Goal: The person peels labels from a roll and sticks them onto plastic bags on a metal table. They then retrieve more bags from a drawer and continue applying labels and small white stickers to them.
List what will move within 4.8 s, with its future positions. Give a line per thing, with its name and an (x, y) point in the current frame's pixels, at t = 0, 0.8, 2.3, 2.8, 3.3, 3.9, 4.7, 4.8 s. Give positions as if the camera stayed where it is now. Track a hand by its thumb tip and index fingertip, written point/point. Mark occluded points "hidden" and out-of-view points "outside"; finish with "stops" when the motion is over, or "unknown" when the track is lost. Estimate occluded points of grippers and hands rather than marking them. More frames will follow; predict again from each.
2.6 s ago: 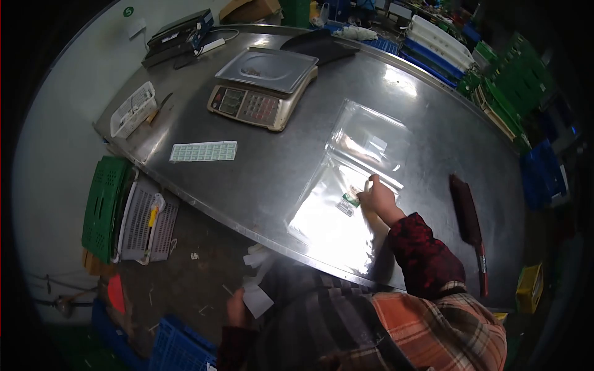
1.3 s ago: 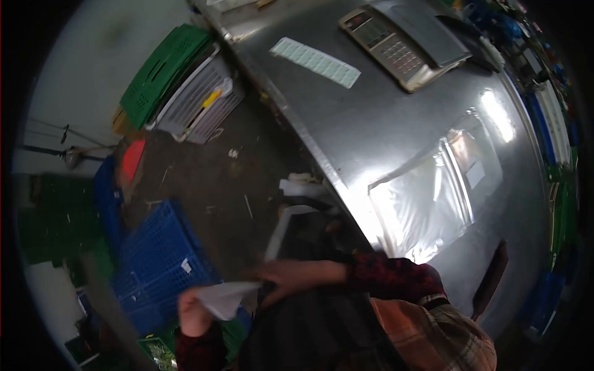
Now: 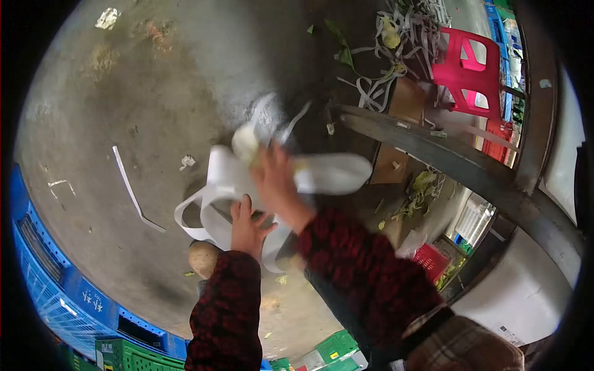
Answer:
white label backing strip: (246, 190) hidden outside hidden hidden hidden hidden hidden
stack of blank clear plastic bags: (537, 300) (537, 300) (537, 300) (537, 300) (537, 300) (538, 308) outside outside

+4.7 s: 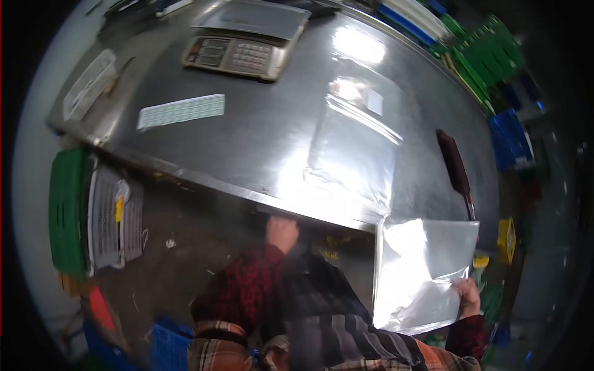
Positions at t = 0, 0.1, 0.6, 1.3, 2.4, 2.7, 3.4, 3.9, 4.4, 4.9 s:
stack of blank clear plastic bags: (422, 275) (416, 295) (376, 313) (304, 238) hidden hidden hidden hidden hidden hidden
stack of labeled clear plastic bags: (367, 97) (367, 97) (367, 97) (367, 97) (367, 97) (367, 97) (360, 104) (373, 91) (352, 160) (362, 155)
left hand: (294, 230)/(293, 222) (288, 219)/(288, 211) (289, 263)/(290, 261) (268, 297)/(265, 285) (250, 256)/(253, 256) (282, 199)/(282, 197) (302, 156)/(295, 145) (296, 152)/(291, 146) (317, 157)/(309, 143) (327, 144)/(308, 129)
right hand: (458, 283)/(457, 282) (447, 306)/(446, 304) (395, 344)/(394, 338) (325, 251)/(318, 247) (395, 210)/(386, 205) (408, 151)/(407, 153) (378, 82)/(376, 69) (391, 76)/(387, 72) (399, 104)/(395, 100) (380, 129)/(365, 128)

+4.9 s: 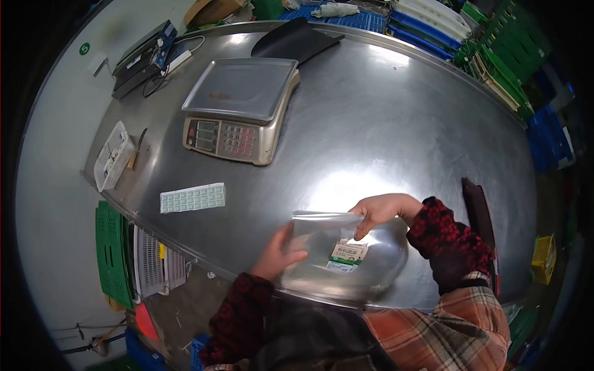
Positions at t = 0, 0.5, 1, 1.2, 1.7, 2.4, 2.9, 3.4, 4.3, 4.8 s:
stack of labeled clear plastic bags: (343, 257) (213, 265) (143, 273) (137, 271) (120, 210) (143, 184) stops
sheet of small green-white stickers: (193, 198) (193, 198) (186, 199) (190, 204) (205, 151) (142, 212) (130, 192) (127, 190) (130, 185) (137, 182)
left hand: (304, 253)/(292, 230) (189, 277)/(196, 272) (131, 286)/(135, 282) (126, 283)/(129, 280) (112, 216)/(120, 212) (114, 208)/(122, 186) (109, 200)/(113, 187) (109, 189)/(112, 190) (134, 196)/(132, 193) (129, 195)/(130, 193)
right hand: (358, 239)/(346, 233) (243, 251)/(240, 239) (166, 201)/(166, 187) (170, 202)/(169, 189) (179, 150)/(179, 136) (122, 206)/(126, 204) (118, 208)/(118, 199) (110, 193)/(110, 185) (157, 179)/(163, 184) (177, 208)/(182, 193)

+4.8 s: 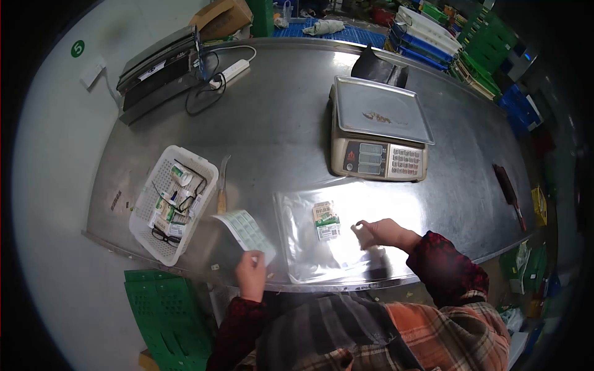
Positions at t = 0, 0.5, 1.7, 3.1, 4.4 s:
sheet of small green-white stickers: (246, 235) (273, 237) (251, 249) (286, 263) (288, 287)
single labeled clear plastic bag: (327, 230) (308, 152) (302, 147) stops
single labeled clear plastic bag: hidden (329, 230) (318, 148) (322, 145) (322, 145)
left hand: (260, 257)/(258, 253) (279, 256)/(266, 237) (248, 267)/(224, 247) (274, 273)/(271, 262) (290, 263)/(294, 260)
right hand: (362, 244)/(358, 227) (356, 191)/(357, 183) (347, 198)/(348, 184) (296, 267)/(299, 259) (347, 224)/(347, 227)

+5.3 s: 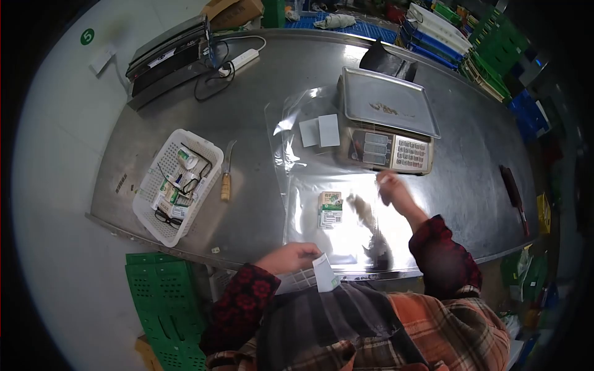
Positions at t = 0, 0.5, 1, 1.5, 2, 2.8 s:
sheet of small green-white stickers: (314, 275) (289, 276) (293, 276) (297, 267) (276, 273) (294, 263)
single labeled clear plastic bag: (331, 221) (332, 214) (348, 156) (332, 138) stops
left hand: (315, 259)/(319, 259) (295, 257)/(299, 260) (302, 258)/(306, 260) (305, 248)/(310, 244) (283, 252)/(289, 251) (301, 241)/(304, 237)
right hand: (380, 185)/(378, 188) (362, 229)/(361, 222) (426, 151)/(422, 154) (337, 202)/(340, 188) (363, 216)/(361, 213) (333, 207)/(338, 208)

